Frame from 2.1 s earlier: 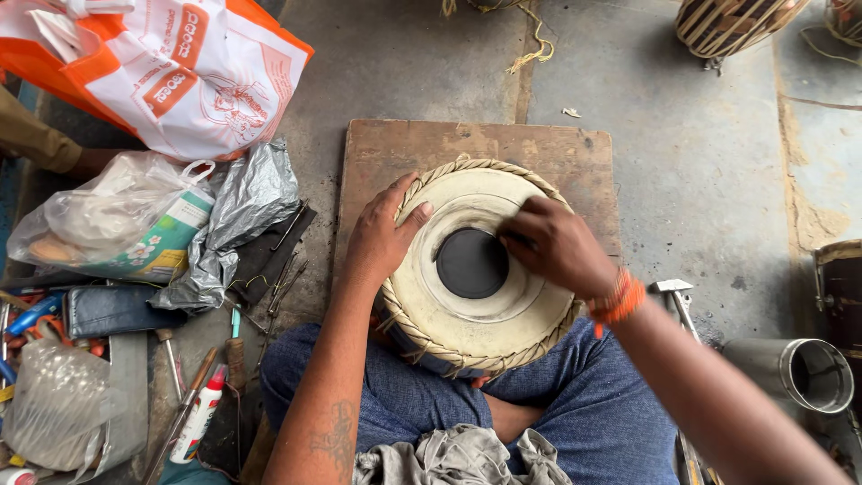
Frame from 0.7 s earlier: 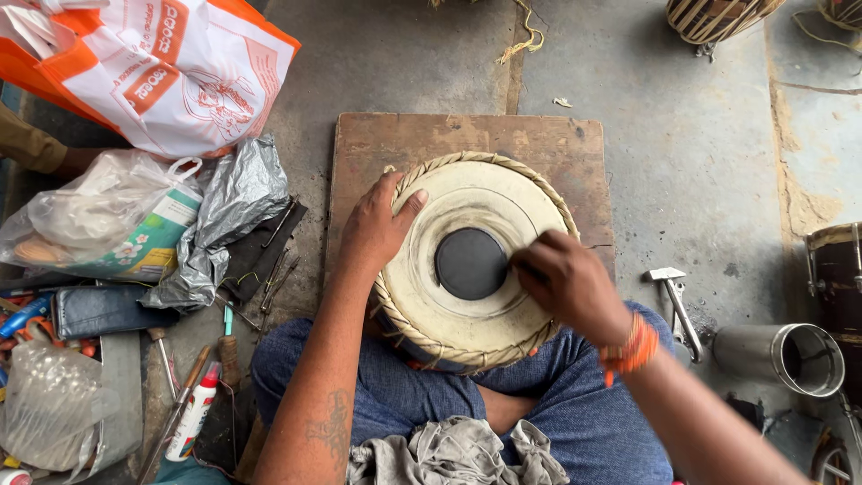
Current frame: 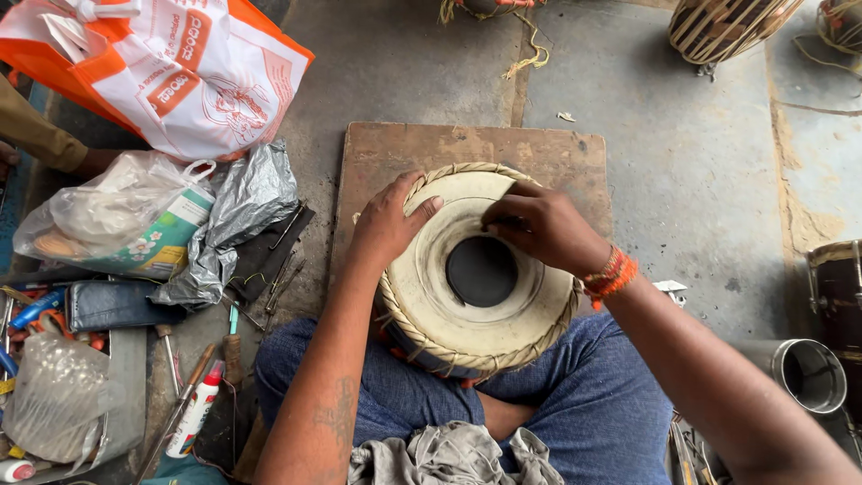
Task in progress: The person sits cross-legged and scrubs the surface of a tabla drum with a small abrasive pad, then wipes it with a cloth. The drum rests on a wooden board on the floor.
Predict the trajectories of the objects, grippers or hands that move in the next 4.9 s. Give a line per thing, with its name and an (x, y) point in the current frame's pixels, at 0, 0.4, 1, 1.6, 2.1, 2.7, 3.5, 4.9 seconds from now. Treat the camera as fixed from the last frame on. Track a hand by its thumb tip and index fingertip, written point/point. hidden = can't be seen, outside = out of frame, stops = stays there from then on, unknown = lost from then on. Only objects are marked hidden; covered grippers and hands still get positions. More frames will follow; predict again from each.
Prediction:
small dark abrasive pad: (509, 222) (521, 244) (549, 254) (533, 248) (556, 251) (507, 231) (559, 231) (536, 215)
left hand: (441, 200)/(418, 170) (447, 206)/(422, 175) (437, 197)/(402, 162) (441, 197)/(419, 171) (433, 192)/(397, 168) (440, 194)/(421, 173) stops
right hand: (492, 231)/(486, 218) (511, 251)/(506, 236) (532, 258)/(531, 244) (519, 253)/(516, 237) (536, 250)/(537, 240) (499, 236)/(493, 225) (540, 232)/(540, 221) (524, 220)/(519, 207)

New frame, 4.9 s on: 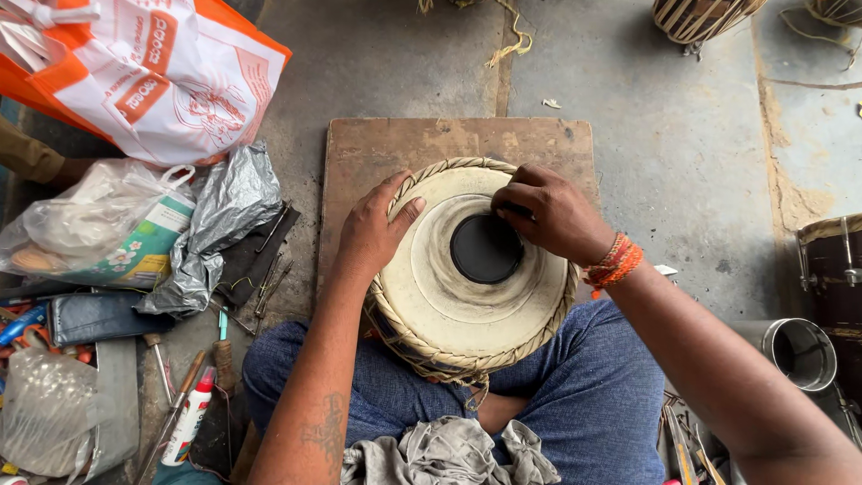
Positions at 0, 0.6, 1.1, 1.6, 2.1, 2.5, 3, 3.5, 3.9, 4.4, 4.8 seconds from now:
small dark abrasive pad: (515, 210) (543, 270) (511, 198) (542, 284) (536, 211) (502, 206) (527, 294) (514, 193) (518, 246) (528, 218) (489, 213)
left hand: (423, 200)/(404, 171) (414, 198)/(387, 183) (427, 201)/(406, 169) (429, 209)/(405, 176) (431, 197)/(409, 166) (431, 206)/(409, 175) (419, 203)/(383, 200) (416, 197)/(394, 160) (417, 205)/(396, 170) (421, 197)/(393, 155) (419, 206)/(394, 174)
right hand: (502, 216)/(497, 203) (526, 263)/(526, 248) (492, 205)/(492, 192) (524, 283)/(525, 272) (519, 218)/(518, 207) (486, 212)/(481, 200) (513, 285)/(511, 272) (496, 196)/(495, 185) (506, 243)/(505, 232) (507, 220)/(507, 210) (476, 220)/(473, 207)

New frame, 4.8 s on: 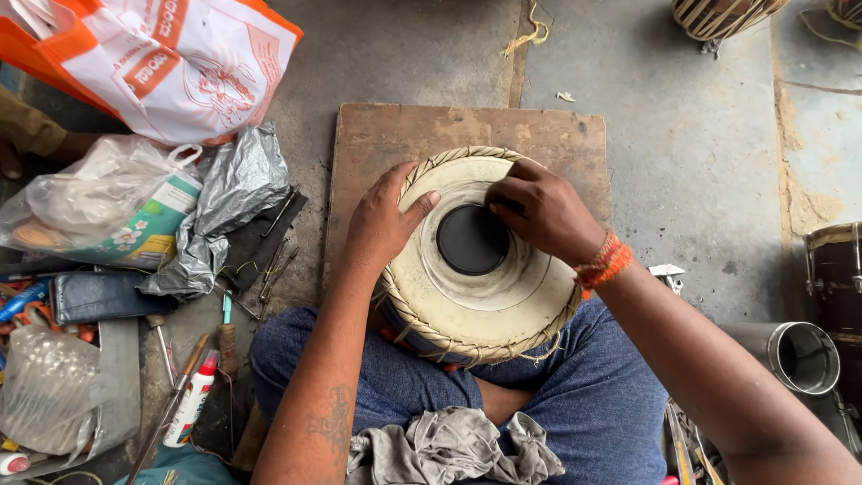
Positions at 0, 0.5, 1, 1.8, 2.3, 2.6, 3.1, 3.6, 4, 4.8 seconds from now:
small dark abrasive pad: (508, 203) (528, 287) (509, 205) (543, 222) (518, 233) (540, 271) (497, 212) (542, 282) (551, 225) (543, 255)
left hand: (436, 194)/(410, 161) (434, 196)/(400, 166) (427, 189)/(404, 155) (430, 191)/(400, 149) (432, 197)/(407, 171) (430, 192)/(402, 174) (432, 187)/(413, 163) (433, 188)/(404, 173) (442, 180)/(403, 140) (446, 188)/(422, 162)
right hand: (494, 210)/(492, 197) (512, 283)/(511, 271) (491, 211)/(492, 199) (524, 227)/(527, 204) (505, 241)/(500, 224) (522, 268)/(525, 257) (484, 222)/(481, 209) (523, 281)/(526, 269) (530, 228)/(530, 216) (527, 258)/(526, 244)

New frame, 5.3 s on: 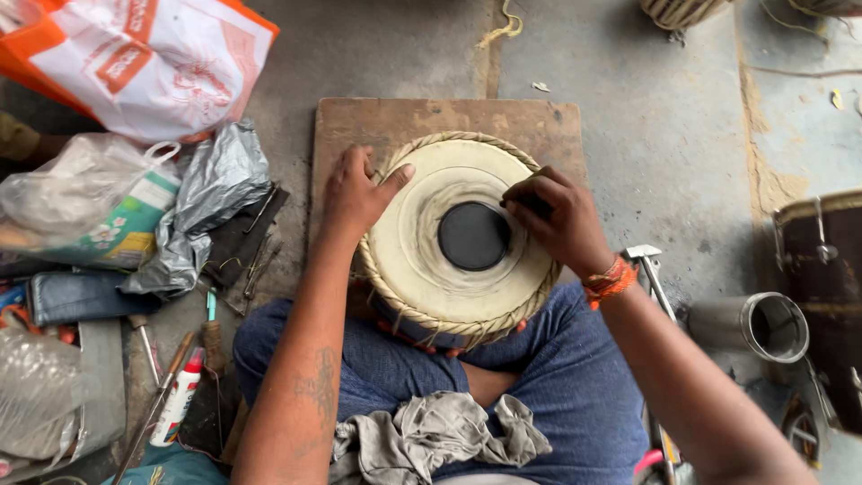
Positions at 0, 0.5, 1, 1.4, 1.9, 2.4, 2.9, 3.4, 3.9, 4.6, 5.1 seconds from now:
tabla drum with cream head: (459, 234) (462, 243) (455, 225) (465, 235) (466, 239) (464, 238) (469, 249) (461, 244) (461, 231) (462, 231) (458, 239)
small dark abrasive pad: (531, 205) (516, 221) (539, 216) (525, 196) (533, 264) (519, 177) (516, 201) (527, 264) (523, 179) (516, 265) (489, 179)
left hand: (416, 165)/(369, 144) (414, 180)/(365, 184) (391, 175)/(362, 172) (414, 173)/(396, 153) (409, 178)/(384, 169) (414, 173)/(397, 149) (414, 187)/(392, 165) (408, 179)/(385, 163) (419, 166)/(399, 134) (408, 170)/(369, 146) (408, 175)/(391, 151)
right hand: (511, 206)/(510, 194) (503, 224)/(498, 210) (518, 209)/(524, 203) (508, 197)/(507, 187) (514, 254)/(518, 244) (501, 182)/(501, 171) (502, 206)/(498, 191) (512, 260)/(513, 248) (504, 183)/(507, 174) (499, 267)/(502, 254) (470, 189)/(470, 176)

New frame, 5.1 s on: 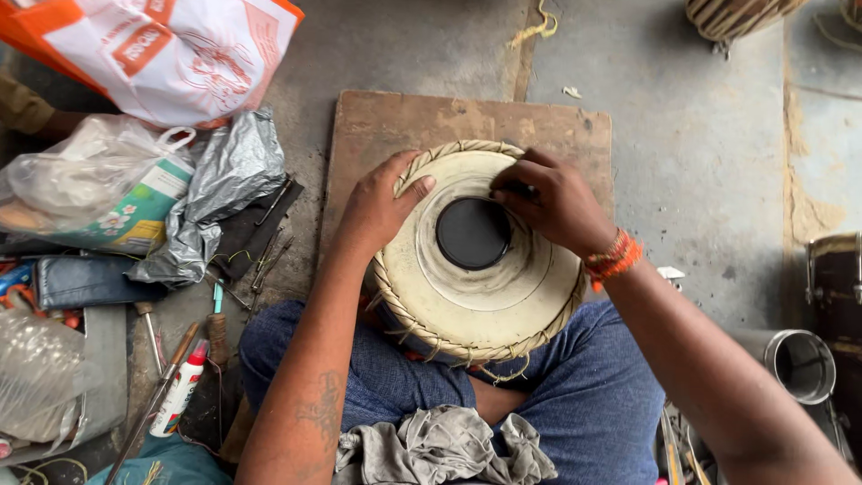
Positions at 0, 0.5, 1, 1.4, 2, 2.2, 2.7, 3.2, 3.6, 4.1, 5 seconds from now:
small dark abrasive pad: (517, 190) (531, 283) (529, 208) (510, 220) (548, 225) (518, 204) (530, 296) (549, 213) (531, 200) (536, 256) (524, 227)
left hand: (431, 179)/(416, 152) (432, 180)/(409, 158) (442, 170)/(427, 136) (444, 180)/(428, 149) (429, 163)/(398, 132) (442, 169)/(423, 136) (445, 176)/(422, 147) (395, 120)/(385, 143) (420, 138)/(402, 148) (446, 161)/(427, 148) (438, 165)/(424, 140)
right hand: (497, 199)/(498, 185) (516, 283)/(514, 269) (512, 211)/(513, 198) (499, 227)/(496, 211) (526, 224)/(528, 212) (497, 209)/(498, 194) (510, 286)/(512, 273) (528, 213)/(529, 200) (512, 209)/(510, 196) (518, 260)/(519, 244) (511, 229)/(507, 213)

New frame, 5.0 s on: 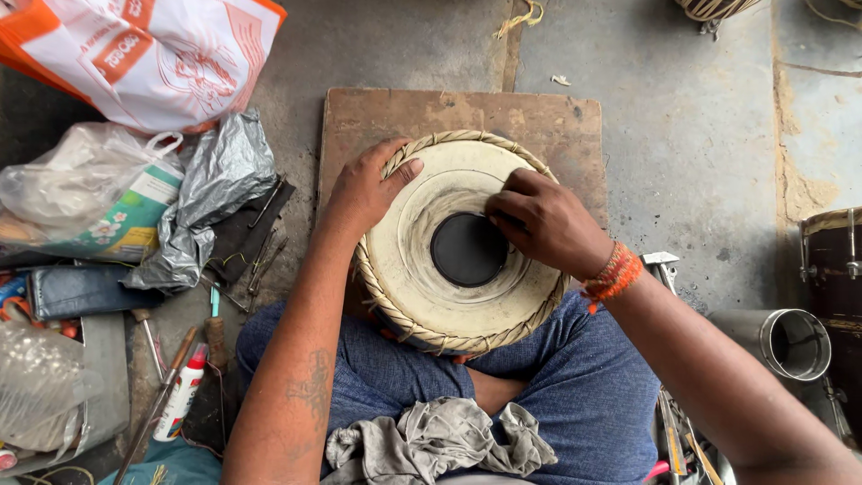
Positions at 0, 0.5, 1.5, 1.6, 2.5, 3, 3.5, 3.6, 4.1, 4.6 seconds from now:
small dark abrasive pad: (508, 221) (546, 223) (540, 258) (549, 227) (541, 276) (551, 180) (529, 201) (538, 215) (545, 228) (553, 219)
left hand: (421, 162)/(406, 138) (411, 161)/(380, 149) (425, 164)/(395, 149) (419, 164)/(378, 150) (434, 171)/(410, 143) (399, 200)/(356, 194) (435, 170)/(408, 152) (435, 172)/(409, 155) (399, 180)/(380, 164) (416, 139)/(391, 158)
right hand: (495, 223)/(491, 208) (523, 222)/(525, 211) (521, 255)/(523, 243) (526, 222)/(529, 211) (524, 273)/(526, 260) (529, 178)/(530, 167) (517, 206)/(514, 192) (525, 217)/(525, 203) (525, 222)/(526, 210) (533, 217)/(535, 203)

